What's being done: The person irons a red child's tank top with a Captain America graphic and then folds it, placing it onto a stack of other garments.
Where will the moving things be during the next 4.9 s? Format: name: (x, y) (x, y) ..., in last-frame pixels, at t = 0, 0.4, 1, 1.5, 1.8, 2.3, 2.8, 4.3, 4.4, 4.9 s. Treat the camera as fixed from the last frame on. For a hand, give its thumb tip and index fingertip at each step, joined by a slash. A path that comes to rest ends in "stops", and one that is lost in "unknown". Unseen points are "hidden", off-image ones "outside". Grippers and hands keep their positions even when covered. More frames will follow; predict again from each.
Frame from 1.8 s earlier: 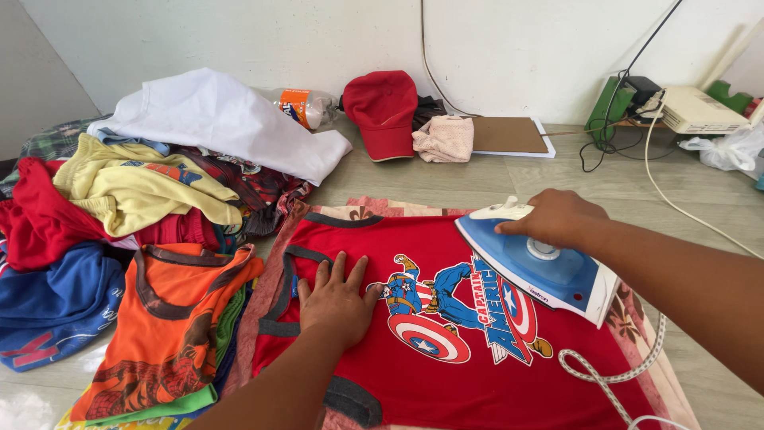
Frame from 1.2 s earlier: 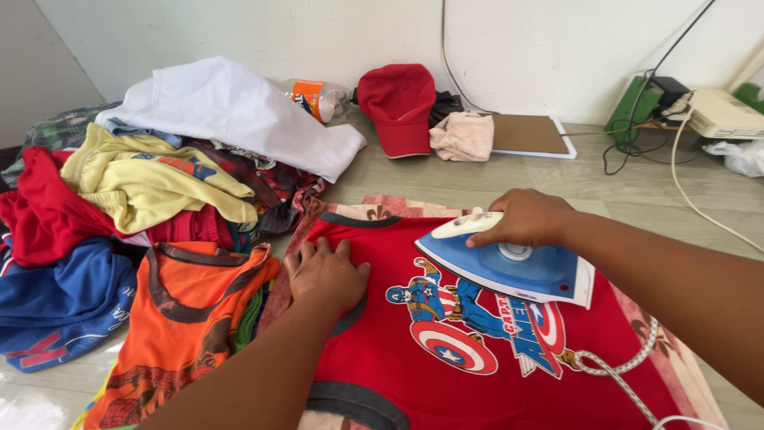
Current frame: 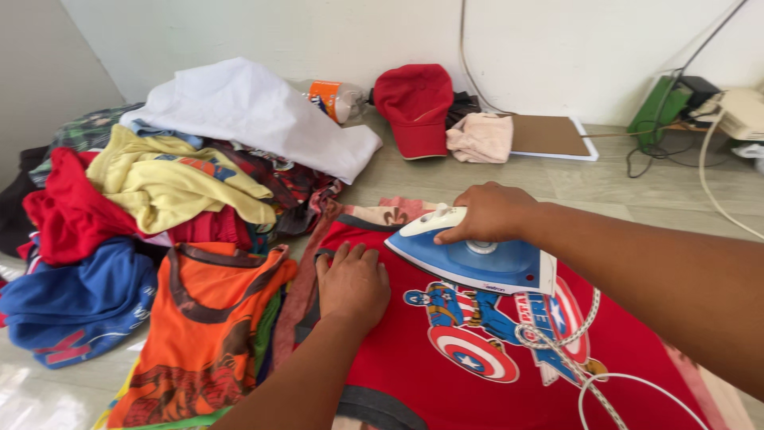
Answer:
blue and white steam iron: (475, 252) (571, 255) (603, 278) (563, 310) (556, 314) (515, 317) (452, 337) (592, 395) (586, 398) (478, 420)
left hand: (381, 269)/(373, 260) (412, 286)/(388, 254) (392, 298)/(380, 269) (396, 310)/(375, 276) (386, 309)/(371, 272) (358, 305)/(343, 292) (339, 300)/(343, 290) (368, 311)/(349, 317) (367, 310)/(350, 315) (344, 298)/(330, 308)
right hand: (440, 247)/(459, 225) (531, 241)/(552, 212) (564, 264)/(578, 245) (524, 294)/(541, 285) (519, 303)/(532, 286) (475, 309)/(494, 291) (416, 335)/(435, 295) (559, 397)/(560, 353) (553, 402)/(555, 360) (443, 427)/(458, 375)

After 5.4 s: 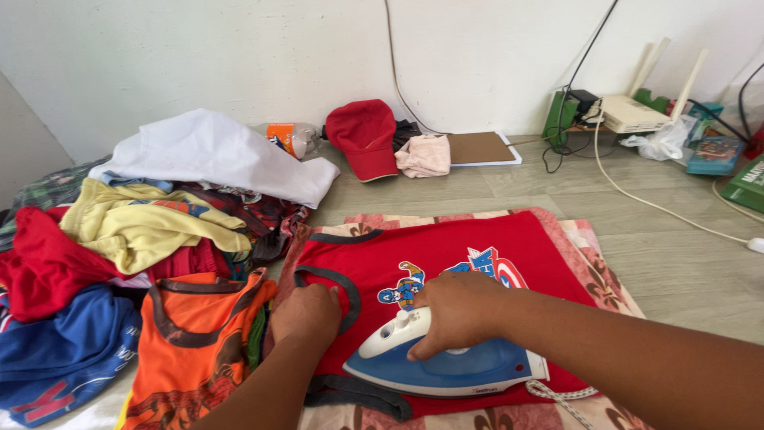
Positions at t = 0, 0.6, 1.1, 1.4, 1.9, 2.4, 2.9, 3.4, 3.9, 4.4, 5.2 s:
blue and white steam iron: (448, 356) (535, 312) (544, 285) (514, 273) (466, 265) (493, 275) (554, 284) (563, 309) (515, 297) (444, 278) (502, 274)
left hand: (334, 289)/(323, 307) (395, 305)/(381, 287) (398, 311)/(383, 281) (382, 303)/(366, 275) (386, 304)/(369, 277) (377, 315)/(363, 286) (381, 307)/(354, 287) (374, 296)/(349, 274) (354, 270)/(329, 270) (348, 266)/(339, 269) (370, 275)/(339, 279)
right hand: (418, 362)/(430, 330) (502, 305)/(512, 280) (511, 276)/(523, 258) (484, 271)/(490, 253) (436, 265)/(446, 246) (463, 271)/(475, 252) (517, 272)/(532, 255) (533, 305)/(541, 284) (482, 291)/(497, 274) (408, 269)/(427, 253) (469, 264)/(485, 250)

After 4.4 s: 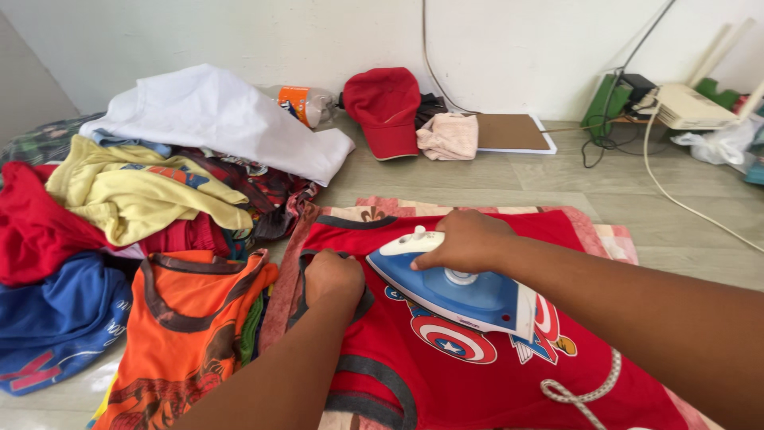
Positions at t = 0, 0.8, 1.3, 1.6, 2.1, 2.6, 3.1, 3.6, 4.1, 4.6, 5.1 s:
blue and white steam iron: (456, 285) (523, 286) (569, 313) (555, 347) (484, 362) (395, 387) (502, 339) (537, 309) (510, 299) (447, 278) (448, 276)
left hand: (351, 258)/(340, 260) (374, 272)/(340, 272) (379, 317)/(348, 319) (364, 327)/(333, 329) (339, 315)/(316, 316) (323, 270)/(317, 280) (362, 279)/(336, 279) (346, 282)/(341, 280) (346, 270)/(337, 273) (336, 253)/(329, 264) (349, 252)/(324, 265)
right hand: (417, 272)/(440, 253) (487, 272)/(506, 255) (530, 304)/(546, 286) (523, 353)/(520, 316) (451, 372)/(451, 329) (356, 402)/(372, 355) (465, 341)/(473, 305) (496, 292)/(522, 266) (474, 294)/(492, 271) (415, 277)/(431, 255) (414, 274)/(429, 248)

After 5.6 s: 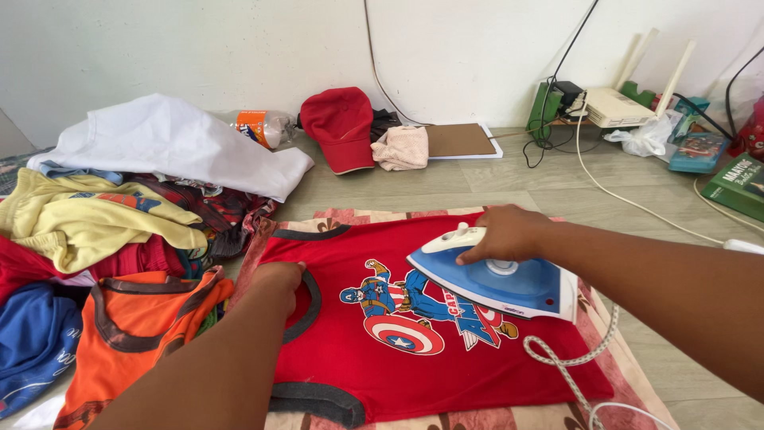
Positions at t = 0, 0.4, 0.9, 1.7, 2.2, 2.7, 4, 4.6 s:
blue and white steam iron: (495, 275) (521, 286) (470, 310) (486, 281) (522, 249) (453, 244) (423, 237) (500, 237)
left hand: (303, 261)/(278, 276) (306, 276)/(290, 285) (317, 285)/(308, 285) (317, 282)/(305, 282) (283, 260)/(273, 260) (288, 260)/(279, 250) (327, 273)/(303, 254) (317, 280)/(297, 255)
right hand: (463, 266)/(480, 250) (484, 275)/(505, 256) (437, 312)/(449, 285) (452, 275)/(470, 252) (488, 239)/(508, 217) (427, 246)/(436, 225) (395, 237)/(410, 218) (469, 233)/(483, 209)

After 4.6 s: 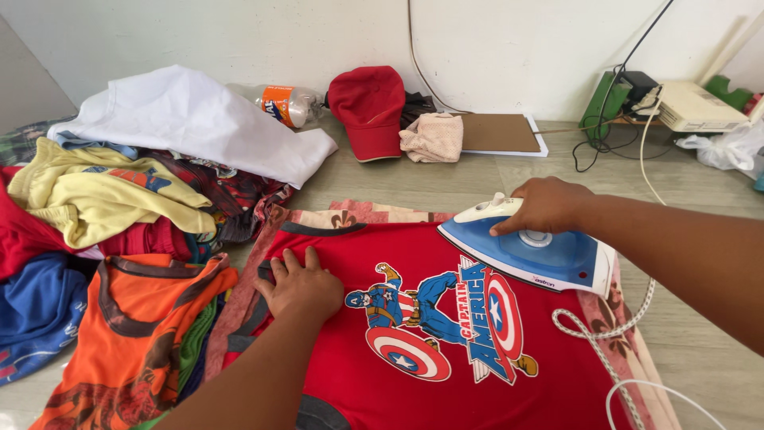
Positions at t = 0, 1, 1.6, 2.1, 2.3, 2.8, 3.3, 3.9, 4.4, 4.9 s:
blue and white steam iron: (531, 247) (521, 364) (440, 374) (415, 404) (455, 422) outside outside (729, 426) outside outside
left hand: (324, 274)/(306, 244) (323, 305)/(295, 294) (311, 305)/(299, 301) (329, 324)/(305, 311) (325, 326)/(306, 312) (322, 326)/(301, 311) (320, 319)/(301, 305) (316, 301)/(302, 292) stops
right hand: (496, 240)/(515, 213) (484, 327)/(493, 296) (428, 342)/(440, 305) (400, 372)/(416, 333) (434, 374)/(449, 330) (482, 369)/(500, 345) (494, 355)/(536, 340) (596, 276)/(638, 293) (696, 233)/(737, 276) (711, 234)/(750, 257)

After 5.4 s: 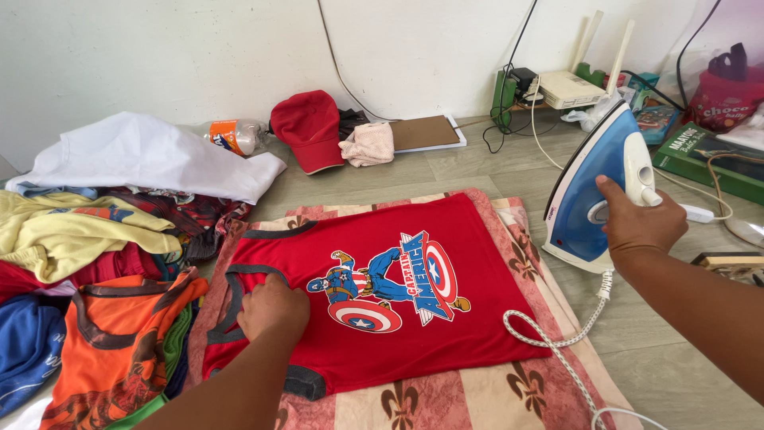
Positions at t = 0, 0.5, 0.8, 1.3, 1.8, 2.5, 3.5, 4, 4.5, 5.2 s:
red Captain America tank top: (375, 295) (375, 295) (375, 295) (375, 295) (375, 295) (375, 295) (392, 282) (390, 278) (382, 277) (372, 212)
left hand: (294, 293)/(278, 287) (297, 295)/(278, 286) (296, 295)/(278, 287) (294, 297)/(278, 288) (319, 263)/(300, 246) (350, 271)/(316, 229) (278, 252)/(259, 256) (269, 249)/(250, 264) (252, 227)/(238, 244) (222, 173)/(225, 185)
right hand: (599, 177)/(617, 196) (599, 202)/(646, 209) (599, 220)/(638, 218) (595, 217)/(697, 172) (499, 210)/(505, 154) (412, 261)/(418, 206) (458, 233)/(466, 214) (470, 220)/(478, 228) (473, 195)/(484, 207) (501, 118)/(504, 127)

